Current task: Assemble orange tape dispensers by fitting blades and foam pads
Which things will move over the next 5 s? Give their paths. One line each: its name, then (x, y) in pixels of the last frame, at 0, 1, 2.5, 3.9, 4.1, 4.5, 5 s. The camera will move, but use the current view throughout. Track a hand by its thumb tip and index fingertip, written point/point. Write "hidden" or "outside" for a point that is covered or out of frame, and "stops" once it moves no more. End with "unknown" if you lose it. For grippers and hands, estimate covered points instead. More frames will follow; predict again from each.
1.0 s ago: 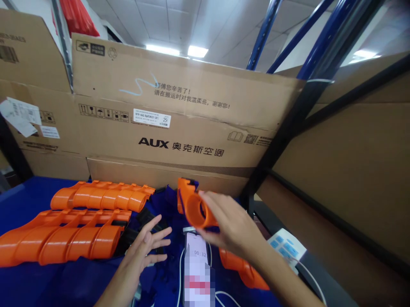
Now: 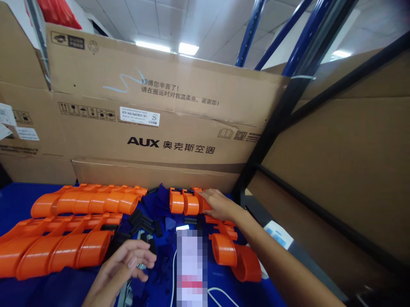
orange tape dispenser: (204, 202) (136, 288) (132, 284) (139, 284) (113, 285) (109, 286) (130, 282)
serrated metal blade: hidden hidden (170, 234) (148, 242) (127, 234) (123, 233) (141, 237)
left hand: (137, 248)/(147, 246) (134, 259)/(146, 257) (138, 258)/(139, 248) (142, 260)/(146, 241) (120, 250)/(134, 248) (115, 249)/(130, 255) (139, 258)/(137, 243)
right hand: (206, 211)/(196, 192) (182, 222)/(184, 221) (172, 232)/(175, 229) (160, 260)/(150, 239) (166, 236)/(160, 223) (156, 229)/(161, 226) (166, 243)/(165, 238)

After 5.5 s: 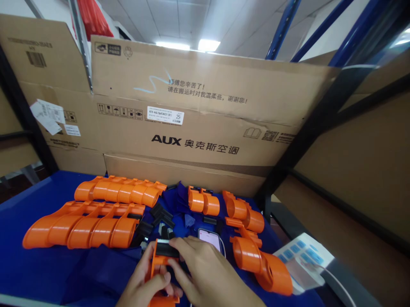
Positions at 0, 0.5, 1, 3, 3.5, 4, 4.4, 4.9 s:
orange tape dispenser: (160, 275) (153, 277) (159, 276) (167, 287) (166, 284) (164, 282) (167, 280) (177, 283)
black pad piece: (167, 250) (156, 252) (161, 249) hidden hidden hidden hidden hidden
small blue film piece: hidden hidden (188, 248) (158, 292) (154, 276) (151, 262) (153, 257) (169, 272)
blue film strip: hidden hidden hidden hidden hidden hidden (187, 271) (202, 262)
left hand: (170, 264)/(163, 241) (161, 266)/(162, 257) (166, 252)/(162, 248) (159, 287)/(166, 262) unknown
right hand: (177, 259)/(169, 250) (188, 245)/(186, 245) (186, 243)/(183, 240) (174, 234)/(167, 249) (145, 251)/(145, 254) (197, 251)/(192, 244) (193, 300)/(185, 241) (199, 288)/(201, 233)

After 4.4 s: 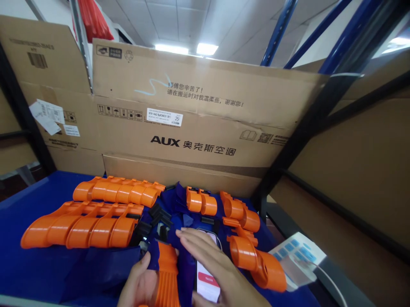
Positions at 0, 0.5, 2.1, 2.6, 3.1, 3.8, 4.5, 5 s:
orange tape dispenser: (166, 276) (175, 278) (168, 277) (165, 270) (189, 263) (227, 195) (223, 202) (223, 202)
orange tape dispenser: (151, 195) (151, 195) (151, 195) (151, 195) (151, 195) (151, 196) (168, 202) (170, 249)
black pad piece: hidden hidden hidden (161, 233) (181, 221) hidden hidden hidden
small blue film piece: (152, 254) (168, 268) hidden hidden hidden hidden hidden hidden
blue film strip: (186, 266) (200, 257) (193, 279) (164, 263) hidden hidden hidden hidden
left hand: (162, 237)/(175, 233) (165, 263)/(174, 245) (160, 263)/(173, 243) (151, 232)/(154, 232) (166, 223)/(168, 218) (149, 204)/(159, 187) (157, 219)/(180, 195) (151, 265)/(176, 242)
right hand: (191, 294)/(184, 238) (196, 282)/(199, 230) outside/(188, 254) (208, 304)/(200, 249) (217, 282)/(199, 259) (232, 202)/(224, 186) (209, 200)/(203, 191) (186, 204)/(186, 213)

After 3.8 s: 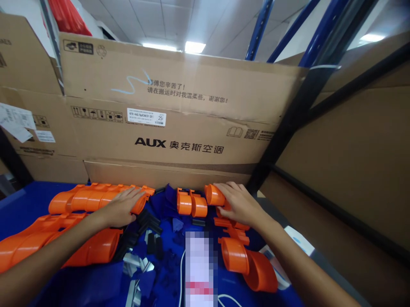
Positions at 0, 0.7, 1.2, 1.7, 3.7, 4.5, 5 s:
orange tape dispenser: (215, 195) (209, 204) stops
orange tape dispenser: (138, 202) (151, 208) (151, 262) hidden (142, 280) (146, 280) (153, 281)
serrated metal blade: hidden hidden hidden hidden (174, 236) (177, 237) (159, 235)
left hand: (135, 211)/(146, 191) (139, 228)/(164, 200) (130, 282)/(157, 254) unknown
right hand: (221, 202)/(212, 186) (195, 203)/(189, 193) (170, 209)/(171, 220) (155, 247)/(148, 248) (179, 238)/(178, 231) (182, 238)/(181, 230) (169, 249)/(170, 224)

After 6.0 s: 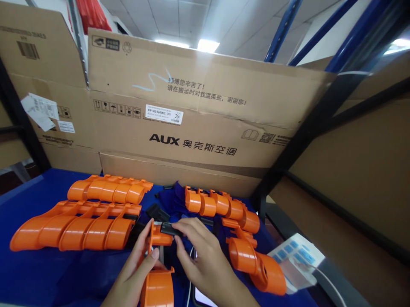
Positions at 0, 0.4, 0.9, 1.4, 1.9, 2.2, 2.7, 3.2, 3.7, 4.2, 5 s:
orange tape dispenser: (158, 269) (156, 275) (153, 276) (154, 274) (158, 276) (159, 277) (155, 280) (165, 286) (150, 284) (163, 268) (182, 273)
serrated metal blade: (159, 223) (160, 235) (162, 243) (160, 240) (162, 238) (163, 240) (161, 240) hidden hidden hidden hidden
black pad piece: (170, 229) (162, 243) (160, 250) (159, 248) (161, 246) (162, 248) (159, 248) (172, 250) hidden hidden hidden
small blue film piece: hidden hidden hidden (181, 232) (180, 256) (180, 259) (174, 257) (178, 263) (150, 250) (143, 233) (165, 253)
blue film strip: hidden hidden hidden hidden hidden hidden hidden (184, 195) (179, 193) (178, 194) (182, 227)
left hand: (159, 241)/(149, 219) (160, 253)/(153, 229) (161, 260)/(153, 237) (162, 249)/(156, 237) (166, 248)/(157, 235) (167, 250)/(158, 235) (167, 255)/(158, 232) (176, 273)/(180, 242) (151, 243)/(159, 238) (149, 234)/(164, 229) (162, 249)/(169, 227)
right hand: (180, 236)/(171, 227) (176, 243)/(165, 233) (184, 226)/(187, 222) (181, 232)/(181, 239) (184, 260)/(178, 250) (186, 265)/(179, 268) (183, 272)/(182, 270) (184, 255)/(185, 243) (176, 196)/(179, 196) (187, 191)/(185, 196) (190, 231)/(184, 238)

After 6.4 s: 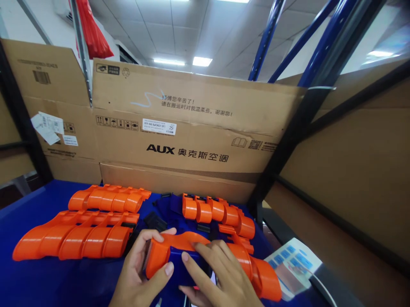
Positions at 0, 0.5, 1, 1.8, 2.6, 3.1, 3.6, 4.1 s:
orange tape dispenser: (176, 250) (190, 265) (153, 234) (148, 198) stops
orange tape dispenser: (134, 201) (134, 201) (134, 201) (134, 201) (135, 189) (160, 224) (144, 266) (152, 275)
black pad piece: hidden (178, 222) (164, 207) hidden hidden hidden hidden hidden
blue film strip: (184, 266) (192, 237) hidden hidden hidden hidden hidden hidden
left hand: (170, 258)/(162, 239) (170, 303)/(165, 235) (146, 245)/(156, 215) (152, 203)/(153, 193) (138, 199)/(144, 183) (152, 255)/(147, 209) (139, 243)/(149, 229) (144, 261)/(150, 240)
right hand: (187, 279)/(184, 256) (206, 260)/(201, 232) (187, 225)/(173, 233) (159, 207)/(159, 200) (171, 198)/(169, 198) (169, 197)/(169, 207) (169, 225)/(167, 232) (168, 243)/(167, 243)

